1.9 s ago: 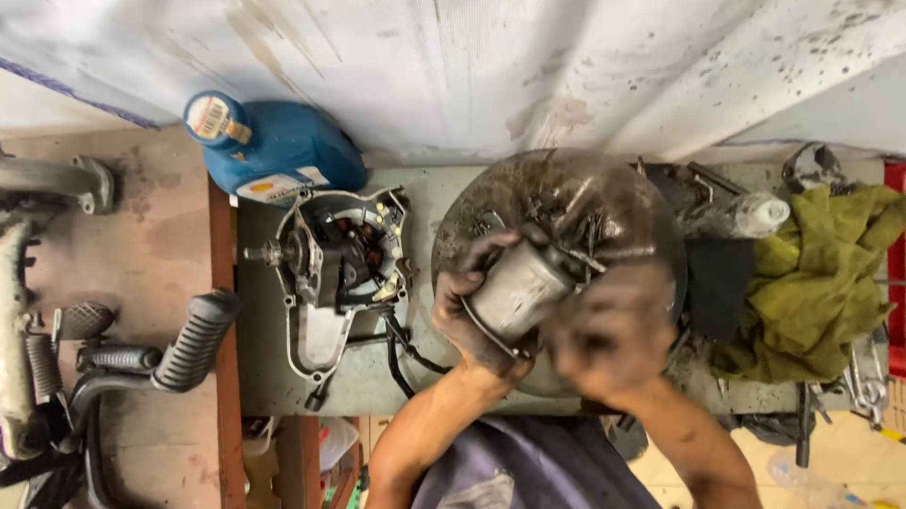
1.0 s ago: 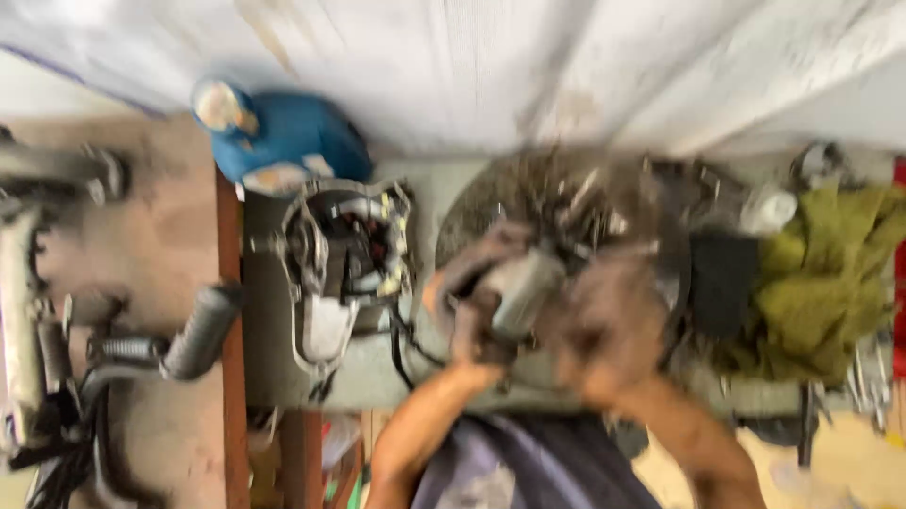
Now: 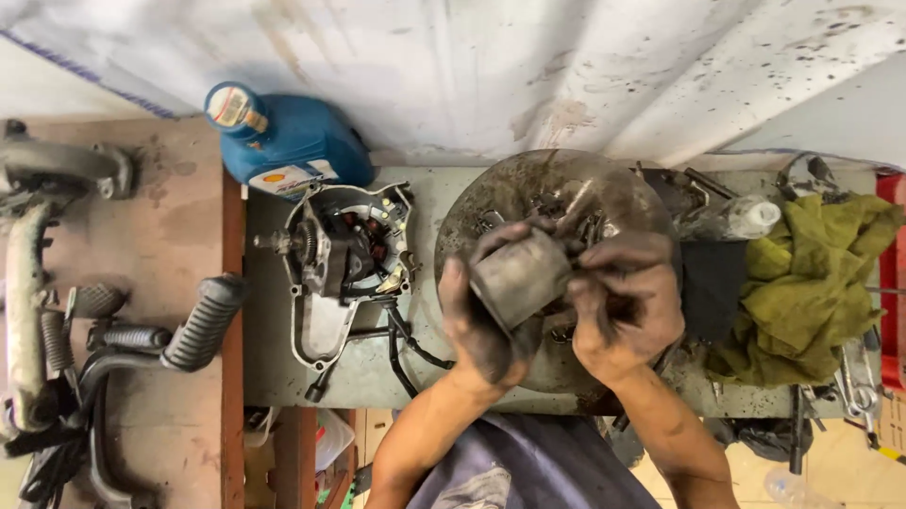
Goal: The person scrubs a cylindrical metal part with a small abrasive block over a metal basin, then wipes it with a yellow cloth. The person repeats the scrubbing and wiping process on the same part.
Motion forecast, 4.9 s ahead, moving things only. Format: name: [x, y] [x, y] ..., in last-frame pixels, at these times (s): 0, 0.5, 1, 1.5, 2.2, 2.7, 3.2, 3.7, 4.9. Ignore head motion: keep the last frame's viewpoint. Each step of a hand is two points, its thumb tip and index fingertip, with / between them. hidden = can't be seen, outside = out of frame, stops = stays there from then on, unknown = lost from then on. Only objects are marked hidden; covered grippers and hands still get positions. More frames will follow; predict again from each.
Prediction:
cylindrical metal housing: [521, 280] [521, 278] [525, 267] [485, 275] [563, 284] [588, 304] [677, 303] [677, 332] [630, 333]
yellow-green cloth: [804, 293] [804, 293] [804, 293] [804, 293] [804, 293] [882, 351] [897, 462] [717, 332] [677, 377]
brown abrasive sandpaper piece: [580, 271] [580, 293] [581, 283] [661, 304] [750, 328] [743, 340] hidden hidden hidden
left hand: [449, 277]/[525, 236] [434, 255]/[516, 233] [440, 252]/[521, 230] [404, 258]/[504, 219] [498, 253]/[558, 240] [546, 269]/[576, 258] [595, 281]/[670, 318] [656, 330]/[631, 242] [566, 306]/[642, 289]
right hand: [574, 282]/[601, 284] [538, 327]/[574, 322] [538, 317]/[574, 300] [698, 313]/[727, 302] [731, 340]/[747, 313] outside outside [672, 422]/[753, 360] [680, 436]/[736, 261]

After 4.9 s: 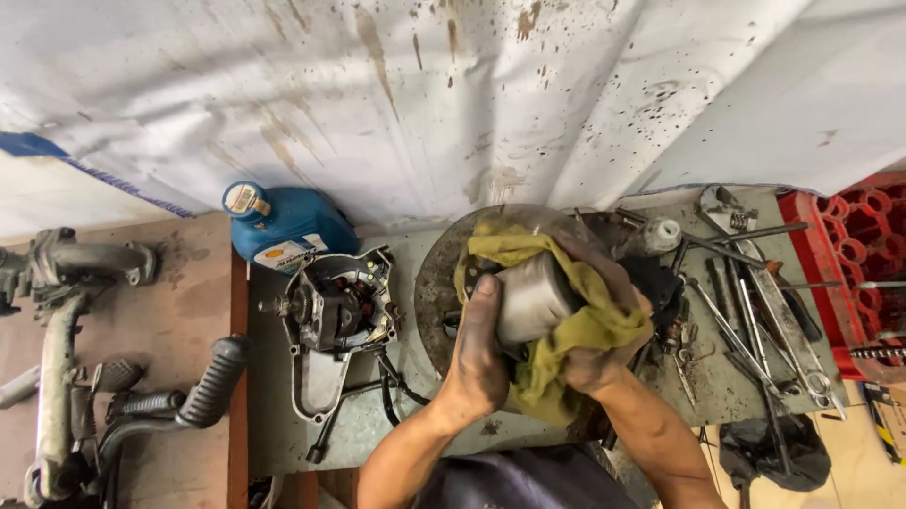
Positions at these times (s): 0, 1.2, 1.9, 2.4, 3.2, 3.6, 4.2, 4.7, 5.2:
cylindrical metal housing: [532, 298] [556, 289] [540, 312] [547, 314] [535, 370] [514, 361] [527, 391] [502, 368] [474, 334]
yellow-green cloth: [573, 328] [564, 368] [561, 353] [554, 268] [539, 307] [550, 313] [550, 333] [611, 343] [646, 342]
left hand: [486, 284]/[543, 273] [534, 340]/[518, 273] [540, 388]/[487, 274] [497, 376]/[495, 251] [469, 356]/[484, 300] [461, 336]/[471, 293] [556, 468]/[499, 307] [509, 449]/[453, 301] [494, 409]/[437, 283]
right hand: [566, 355]/[589, 243] [596, 327]/[562, 252] [549, 387]/[582, 255] [537, 375]/[589, 278] [535, 390]/[543, 336] [533, 391]/[543, 347] [542, 412]/[555, 420] outside/[576, 498] [494, 421]/[521, 368]

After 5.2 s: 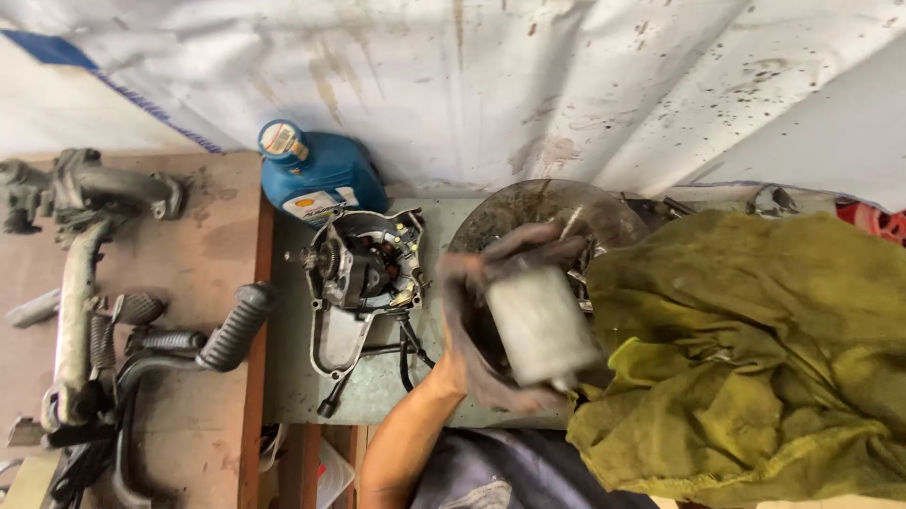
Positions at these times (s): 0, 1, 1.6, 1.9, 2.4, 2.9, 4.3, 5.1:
cylindrical metal housing: [541, 325] [528, 340] [495, 338] [522, 383] [517, 358] [523, 361] [514, 259] [571, 315]
yellow-green cloth: [750, 361] [650, 338] [576, 334] [575, 359] [558, 380] [547, 377] [773, 320] [691, 324]
left hand: [554, 411]/[504, 262] [514, 405]/[516, 263] [455, 393]/[520, 262] [547, 405]/[539, 325] [461, 409]/[491, 287] [535, 396]/[511, 297] [446, 249]/[522, 223] [593, 309]/[566, 266]
right hand: [547, 422]/[599, 373] [581, 358]/[581, 313] [548, 393]/[575, 344] [548, 402]/[572, 363] [532, 415]/[564, 334] [515, 404]/[546, 325] [853, 419]/[882, 413] [595, 395]/[583, 329]

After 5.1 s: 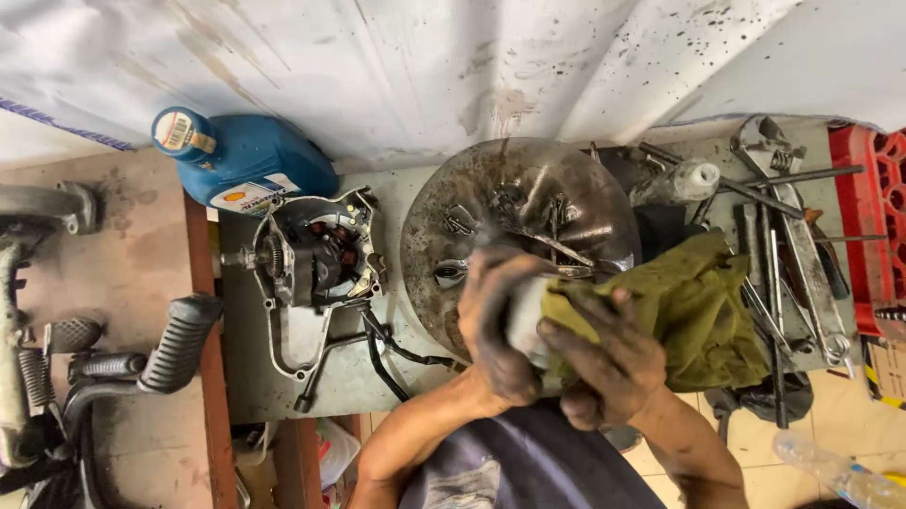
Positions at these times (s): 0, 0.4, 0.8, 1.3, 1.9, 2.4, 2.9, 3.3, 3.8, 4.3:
cylindrical metal housing: [532, 320] [534, 325] [525, 330] [442, 281] [358, 167] [431, 215] [411, 198] [437, 211] [434, 217] [443, 220]
yellow-green cloth: [677, 314] [679, 314] [658, 314] [761, 306] [772, 272] stops
brown abrasive sandpaper piece: [628, 280] [628, 280] [628, 280] [628, 280] [628, 280] [589, 268] [546, 255] [541, 259] [543, 245] [550, 244]
left hand: [553, 318]/[527, 256] [494, 398]/[538, 264] [529, 385]/[525, 272] [346, 249]/[441, 223] [276, 177]/[358, 117] [441, 290]/[405, 128] [431, 287]/[395, 113] [438, 291]/[461, 143] [464, 278]/[460, 167] [461, 294]/[468, 169]
right hand: [569, 403]/[554, 324] [566, 404]/[536, 341] [651, 416]/[616, 373] [859, 262]/[874, 256] [680, 278]/[679, 264] [650, 302]/[667, 292] [546, 276]/[560, 244] [537, 261]/[538, 236] [535, 280]/[525, 252] [543, 266]/[536, 239]

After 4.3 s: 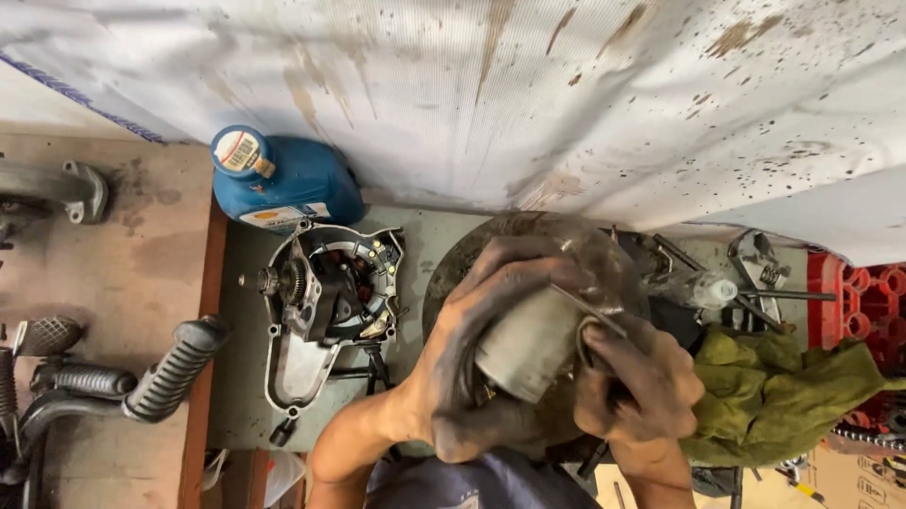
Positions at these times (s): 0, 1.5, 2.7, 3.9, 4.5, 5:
cylindrical metal housing: [532, 344] [523, 345] [495, 324] [501, 318] [512, 325] [505, 331]
brown abrasive sandpaper piece: [586, 341] [559, 356] [602, 361] [544, 379] [552, 415] [533, 430]
left hand: [543, 428]/[568, 299] [470, 274]/[550, 286] [433, 261]/[516, 261] [452, 273]/[516, 258] [465, 296]/[522, 263] [457, 302]/[521, 270]
right hand: [584, 370]/[584, 343] [552, 383]/[538, 355] [630, 381]/[576, 321] [527, 400]/[531, 397] [538, 384]/[548, 382] [532, 376]/[534, 370]

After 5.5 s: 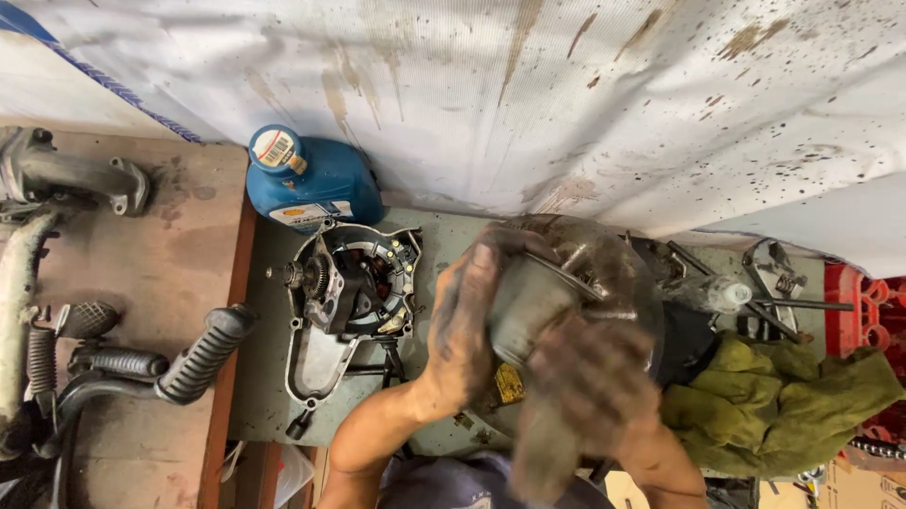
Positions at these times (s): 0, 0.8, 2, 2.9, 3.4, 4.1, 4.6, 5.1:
cylindrical metal housing: [531, 308] [525, 328] [535, 324] [534, 304] [531, 316] [554, 322] [549, 312] [532, 298]
brown abrasive sandpaper piece: [548, 424] [548, 436] [544, 425] [528, 413] [517, 430] [565, 400] [542, 417] [520, 407]
left hand: [487, 260]/[541, 258] [478, 288]/[514, 215] [528, 303]/[505, 259] [510, 276]/[498, 255] [524, 301]/[505, 267] [550, 309]/[525, 285] [536, 288]/[519, 272] [525, 262]/[509, 260]
right hand: [548, 386]/[540, 367] [548, 399]/[552, 370] [510, 438]/[559, 357] [522, 404]/[546, 337] [503, 462]/[548, 366] [529, 417]/[557, 355] [542, 375]/[555, 337] [535, 430]/[543, 340]

